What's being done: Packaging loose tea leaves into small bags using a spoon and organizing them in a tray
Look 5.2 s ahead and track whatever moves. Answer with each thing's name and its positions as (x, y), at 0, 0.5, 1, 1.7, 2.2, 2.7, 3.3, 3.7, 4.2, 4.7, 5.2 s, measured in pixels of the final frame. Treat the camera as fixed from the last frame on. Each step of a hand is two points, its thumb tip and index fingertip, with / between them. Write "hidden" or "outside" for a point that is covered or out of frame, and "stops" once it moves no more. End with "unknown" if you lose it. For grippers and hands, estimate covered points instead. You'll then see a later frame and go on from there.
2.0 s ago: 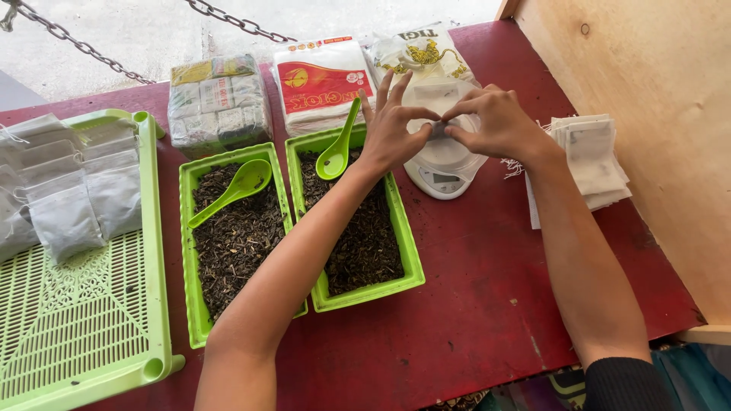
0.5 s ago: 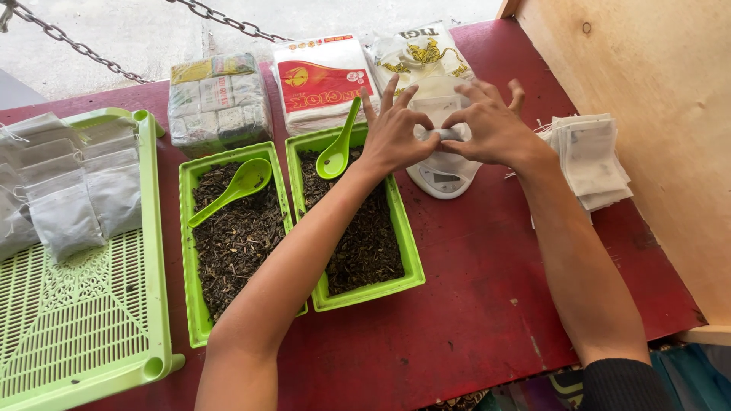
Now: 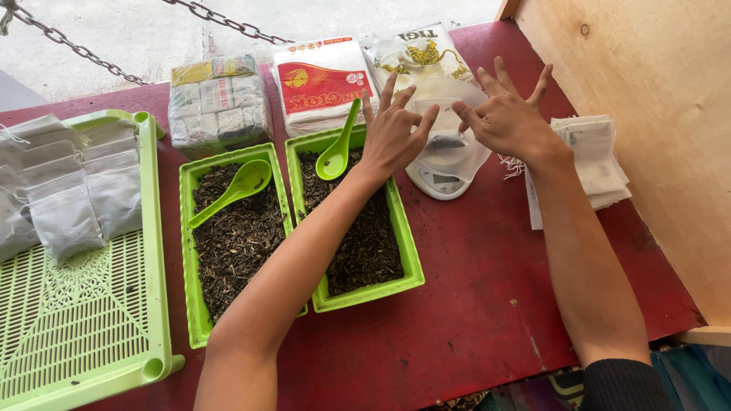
filled white tea bag: (443, 131) (443, 131) (441, 132) (442, 127) (442, 127) (442, 127) (442, 127) (442, 127) (443, 124) (441, 114) (441, 116)
left hand: (441, 111)/(424, 144) (429, 101)/(416, 143) (441, 110)/(428, 145) (432, 103)/(430, 111) (431, 103)/(431, 107) (433, 123)/(430, 119) (437, 126)/(433, 120) (437, 132)/(436, 127) (443, 141)/(429, 67) (442, 124)/(423, 126) (442, 124)/(432, 115)
right hand: (450, 104)/(455, 137) (453, 103)/(457, 132) (437, 109)/(439, 145) (445, 147)/(450, 122) (443, 145)/(455, 130) (465, 123)/(470, 121) (463, 124)/(468, 120) (460, 126)/(467, 124) (448, 123)/(457, 125) (460, 120)/(462, 110) (452, 116)/(463, 116)

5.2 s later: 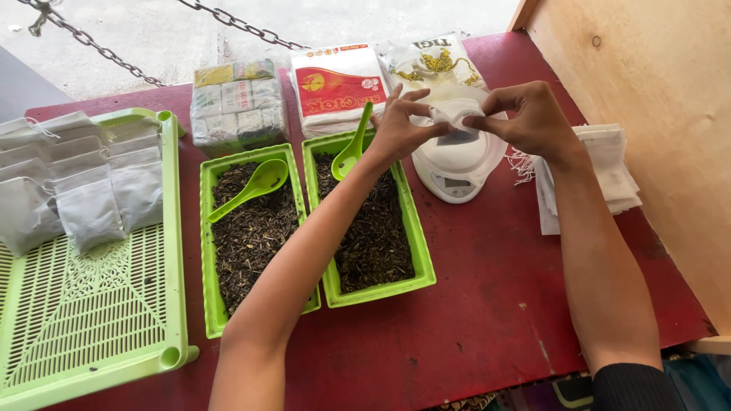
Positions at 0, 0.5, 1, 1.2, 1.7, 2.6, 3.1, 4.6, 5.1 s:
filled white tea bag: (456, 121) (441, 131) (370, 146) (336, 169) (289, 157) (295, 160) (296, 163) (287, 157) (146, 197)
left hand: (455, 129)/(446, 120) (447, 129)/(445, 118) (365, 159)/(358, 131) (344, 191)/(344, 172) (297, 170)/(300, 153) (307, 174)/(304, 167) (306, 177)/(309, 165) (279, 183)/(286, 151) (156, 217)/(151, 208)
right hand: (465, 121)/(476, 121) (447, 117)/(466, 107) (382, 151)/(385, 148) (337, 172)/(346, 161) (307, 154)/(302, 154) (309, 169)/(301, 163) (304, 189)/(299, 173) (306, 160)/(306, 155) (183, 180)/(193, 174)

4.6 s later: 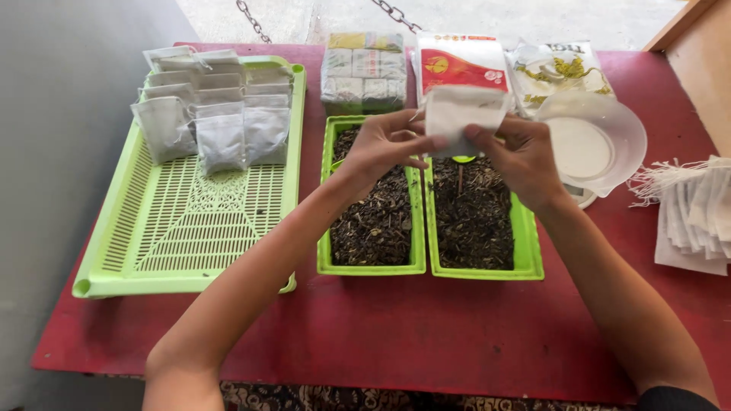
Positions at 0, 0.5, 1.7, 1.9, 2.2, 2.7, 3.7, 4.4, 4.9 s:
filled white tea bag: (463, 120) (330, 130) (257, 139) (259, 141) (256, 138) (256, 137) (256, 136) (255, 143) (255, 144)
left hand: (450, 142)/(444, 118) (323, 151)/(315, 143) (257, 171)/(260, 162) (262, 170)/(262, 158) (260, 167)/(263, 168) (256, 160)/(272, 147) (259, 145)/(247, 121) (256, 156)/(260, 151) (251, 154)/(258, 149)
right hand: (464, 130)/(463, 125) (356, 123)/(362, 120) (282, 132)/(265, 112) (281, 132)/(268, 113) (273, 144)/(269, 145) (273, 141)/(276, 142) (263, 149)/(275, 141) (272, 152)/(269, 153) (273, 151)/(273, 150)

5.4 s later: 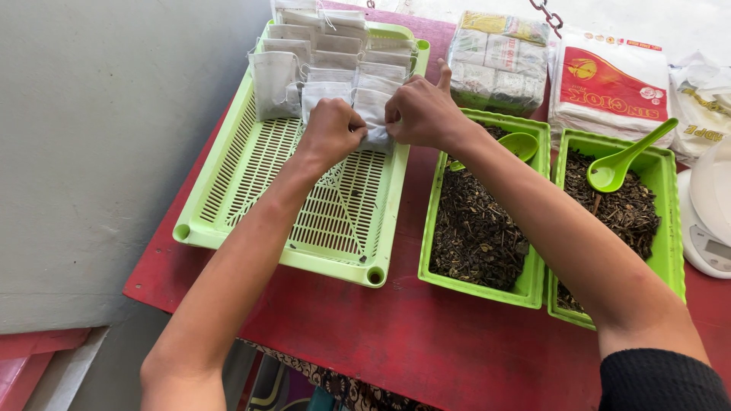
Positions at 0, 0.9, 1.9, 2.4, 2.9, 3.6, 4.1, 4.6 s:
filled white tea bag: (373, 120) (376, 120) (373, 116) (372, 117) (390, 121) stops
left hand: (365, 130)/(366, 135) (380, 133)/(380, 124) (371, 128)/(376, 125) (371, 131)/(374, 130) (405, 125)/(407, 119) (702, 208)/(704, 219) outside outside
right hand: (395, 128)/(392, 132) (389, 125)/(392, 121) (379, 135)/(377, 127) (385, 124)/(388, 123) (409, 135)/(414, 124) (695, 233)/(691, 231) outside outside

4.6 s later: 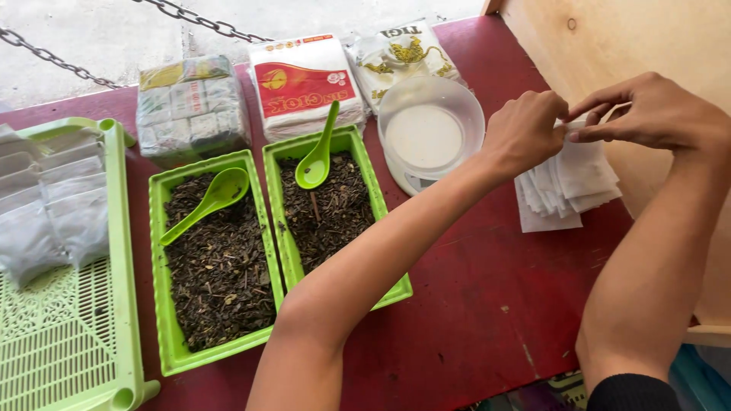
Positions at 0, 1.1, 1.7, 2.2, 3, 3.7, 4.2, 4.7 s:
empty white drawstring tea bag: (586, 162) (568, 148) (531, 119) (410, 158) (261, 209) (225, 191) (223, 193) (220, 168)
left hand: (557, 130)/(565, 123) (557, 122)/(561, 130) (533, 114)/(531, 112) (414, 155)/(412, 153) (283, 211)/(286, 183) (282, 211)/(269, 161) (257, 176)/(265, 174) (243, 147)/(254, 136)
right hand: (572, 140)/(568, 122) (573, 125)/(580, 115) (547, 111)/(552, 105) (442, 154)/(447, 148) (303, 211)/(297, 194) (258, 198)/(276, 197) (290, 174)/(297, 162) (277, 197)/(293, 153)

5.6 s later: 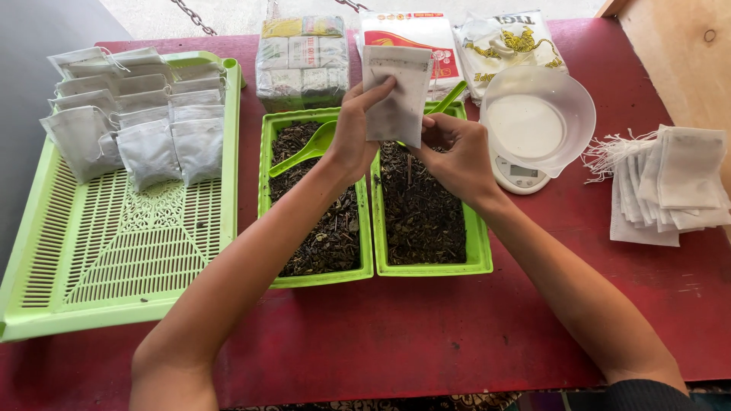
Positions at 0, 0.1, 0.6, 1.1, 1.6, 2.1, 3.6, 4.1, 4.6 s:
empty white drawstring tea bag: (395, 95) (385, 92) (360, 91) (384, 89) (387, 111) (396, 126) (415, 134) (404, 113) (387, 118)
green plastic spoon: (440, 107) (440, 107) (411, 123) (404, 125) (415, 116) hidden hidden (430, 105) (420, 115)
left hand: (394, 81)/(403, 82) (382, 82)/(391, 80) (350, 82)/(366, 90) (375, 78)/(391, 89) (386, 116)/(385, 113) (400, 136)/(398, 118) (406, 124)/(409, 121) (390, 120)/(397, 111) (369, 106)/(375, 103)
right hand: (406, 137)/(420, 148) (413, 133)/(410, 120) (408, 113)/(406, 102) (401, 112)/(411, 116) (434, 120)/(406, 75) (412, 132)/(410, 123) (420, 147)/(409, 133) (431, 113)/(431, 67) (435, 111)/(439, 98)

